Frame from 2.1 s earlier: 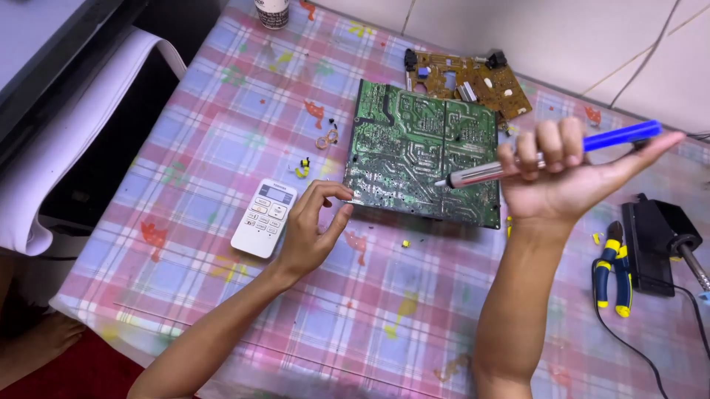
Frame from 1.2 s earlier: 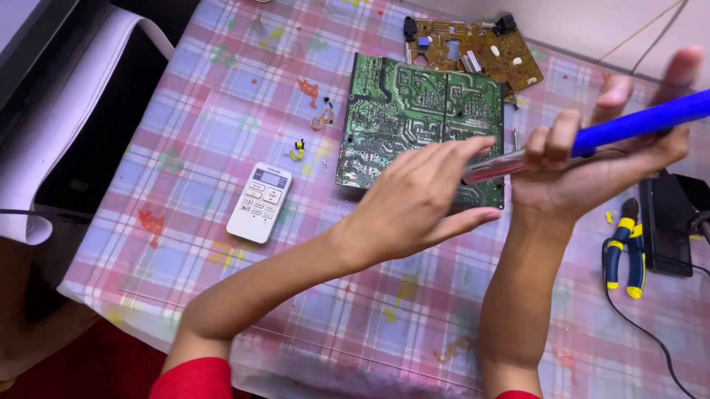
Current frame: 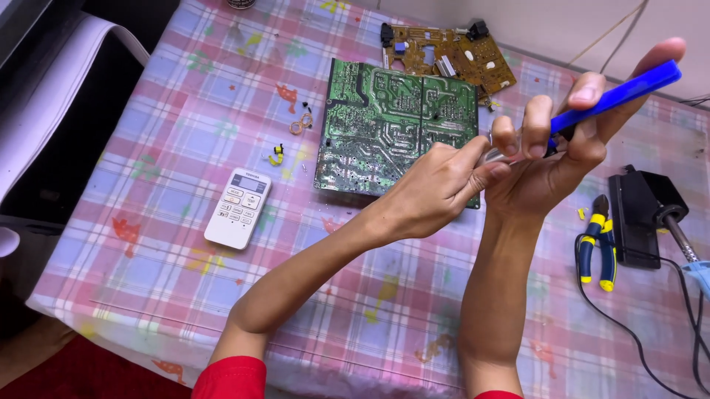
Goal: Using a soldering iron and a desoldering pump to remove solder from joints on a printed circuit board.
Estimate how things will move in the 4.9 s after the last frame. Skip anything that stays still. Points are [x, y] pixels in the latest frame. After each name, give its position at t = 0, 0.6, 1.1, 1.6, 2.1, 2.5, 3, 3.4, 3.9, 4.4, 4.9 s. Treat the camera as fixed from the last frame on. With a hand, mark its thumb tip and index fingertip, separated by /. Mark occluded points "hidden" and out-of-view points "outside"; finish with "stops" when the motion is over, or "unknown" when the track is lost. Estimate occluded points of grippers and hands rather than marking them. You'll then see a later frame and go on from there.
blue and silver desoldering pump: [560, 120] [413, 67] [313, 121] [262, 132] [276, 132] [288, 134] [310, 143] [311, 144] [312, 144] [318, 147] [330, 147]
light blue soldering iron: [698, 273] [698, 273] [637, 241] [554, 198] [431, 134] [449, 144] [449, 143] [451, 143] [454, 142] [458, 127] [453, 130]
left hand: [505, 169]/[492, 172] [422, 79]/[438, 70] [342, 130]/[331, 113] [284, 124]/[274, 114] [293, 129]/[283, 119] [306, 133]/[297, 118] [325, 147]/[320, 132] [326, 146]/[320, 132] [327, 146]/[323, 133] [334, 150]/[331, 137] [347, 157]/[336, 133]
right hand: [578, 125]/[671, 62] [663, 253]/[665, 253] unknown

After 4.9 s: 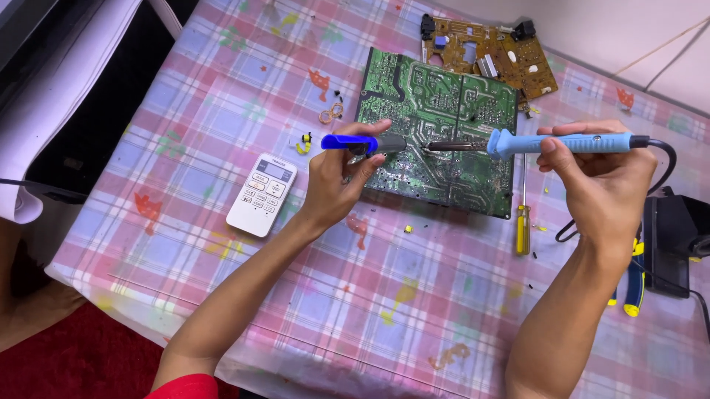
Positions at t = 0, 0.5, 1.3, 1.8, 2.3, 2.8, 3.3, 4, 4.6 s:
blue and silver desoldering pump: [367, 144] [374, 150] [381, 155] [383, 155] [381, 155] [376, 151] stops
light blue soldering iron: [526, 144] [519, 146] [489, 221] [485, 220] [489, 217] [473, 228] [489, 219] [475, 226] [477, 221]
left hand: [383, 156]/[375, 130] [388, 162]/[381, 139] [393, 164]/[387, 147] [395, 164]/[390, 147] [393, 164]/[386, 146] [390, 159]/[381, 140] stops
right hand: [544, 135]/[557, 132] [529, 136]/[547, 137] [495, 230]/[501, 222] [489, 230]/[494, 222] [499, 226]/[501, 221] [470, 243]/[473, 236] [500, 229]/[501, 222] [474, 238]/[478, 232] [479, 234]/[484, 228]

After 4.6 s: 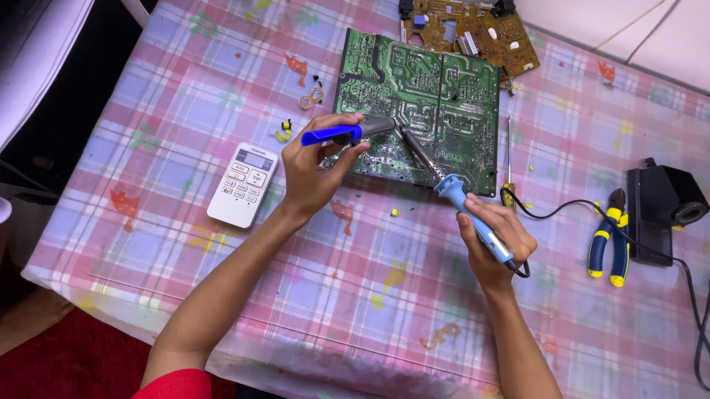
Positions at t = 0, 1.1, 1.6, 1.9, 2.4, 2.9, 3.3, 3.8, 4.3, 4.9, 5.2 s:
light blue soldering iron: [459, 199] [474, 193] [476, 195] [476, 195] [467, 199] [464, 200] [470, 196] [463, 200] stops
right hand: [462, 212]/[467, 206] [486, 201]/[487, 195] [488, 204]/[489, 196] [489, 205]/[490, 196] [470, 210]/[474, 206] [464, 217]/[469, 216] [475, 210]/[483, 214] [466, 216]/[470, 212] [462, 217]/[465, 213] stops

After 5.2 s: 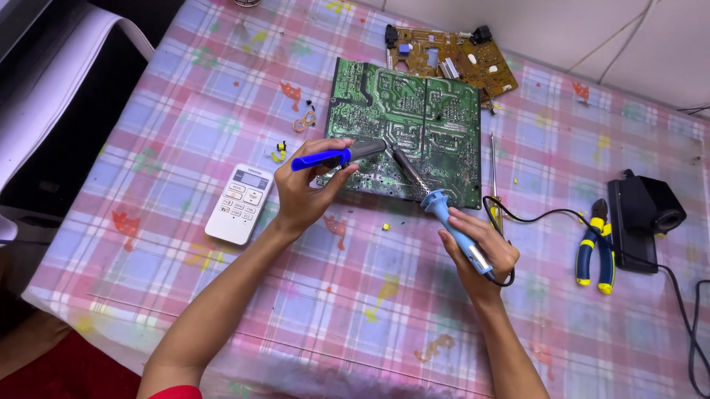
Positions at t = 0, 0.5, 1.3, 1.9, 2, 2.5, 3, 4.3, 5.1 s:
blue and silver desoldering pump: [342, 155] [339, 154] [335, 150] [334, 150] [333, 150] [332, 149] [333, 149] [332, 148] [326, 143]
light blue soldering iron: [443, 214] [429, 221] [449, 214] [451, 214] [448, 214] [454, 211] [458, 208] [466, 206] [473, 192]
left hand: [355, 166]/[345, 149] [354, 163]/[341, 146] [349, 158]/[337, 141] [348, 158]/[335, 140] [348, 158]/[336, 140] [347, 156]/[334, 138] [347, 157]/[335, 139] [348, 156]/[335, 138] [341, 153]/[326, 134]
right hand: [443, 228]/[448, 224] [428, 240]/[423, 236] [455, 228]/[458, 222] [457, 228]/[460, 222] [453, 230]/[456, 225] [463, 222]/[463, 217] [472, 217]/[472, 211] [484, 215]/[482, 208] [483, 191]/[485, 188]

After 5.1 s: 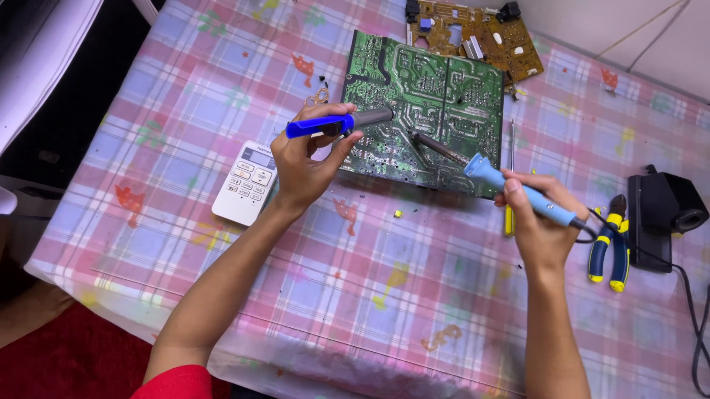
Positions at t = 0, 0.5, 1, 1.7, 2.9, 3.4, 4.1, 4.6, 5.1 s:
blue and silver desoldering pump: [344, 122] [345, 124] [349, 129] [355, 133] stops
light blue soldering iron: [496, 180] [491, 137] [488, 120] [481, 118] [482, 97] [492, 104] [501, 119] [508, 153] [505, 158]
left hand: [359, 133]/[345, 111] [361, 136]/[345, 112] [365, 139]/[351, 117] [370, 145]/[357, 122] [372, 152]/[361, 127] [375, 154]/[365, 130] [370, 151]/[360, 124] [370, 146]/[365, 127] [374, 151]/[363, 123]
right hand: [507, 180]/[509, 176] [492, 130]/[495, 131] [485, 116]/[489, 111] [470, 119]/[473, 113] [475, 86]/[482, 93] [488, 83]/[490, 96] [499, 110]/[500, 107] [530, 143]/[525, 154] [529, 150]/[525, 163]

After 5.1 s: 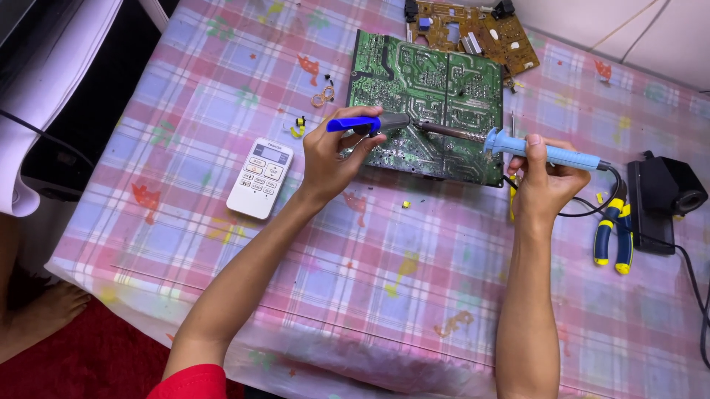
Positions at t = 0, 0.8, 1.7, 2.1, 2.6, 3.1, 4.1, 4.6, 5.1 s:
light blue soldering iron: [510, 144] [517, 136] [510, 127] [506, 118] [506, 108] [495, 99] [504, 92] [515, 131] [514, 129]
right hand: [533, 135]/[530, 148] [545, 125]/[539, 140] [522, 109]/[525, 122] [507, 108]/[513, 109] [502, 103]/[509, 97] [487, 97]/[494, 89] [502, 79]/[508, 83] [539, 118]/[536, 131] [540, 116]/[538, 130]

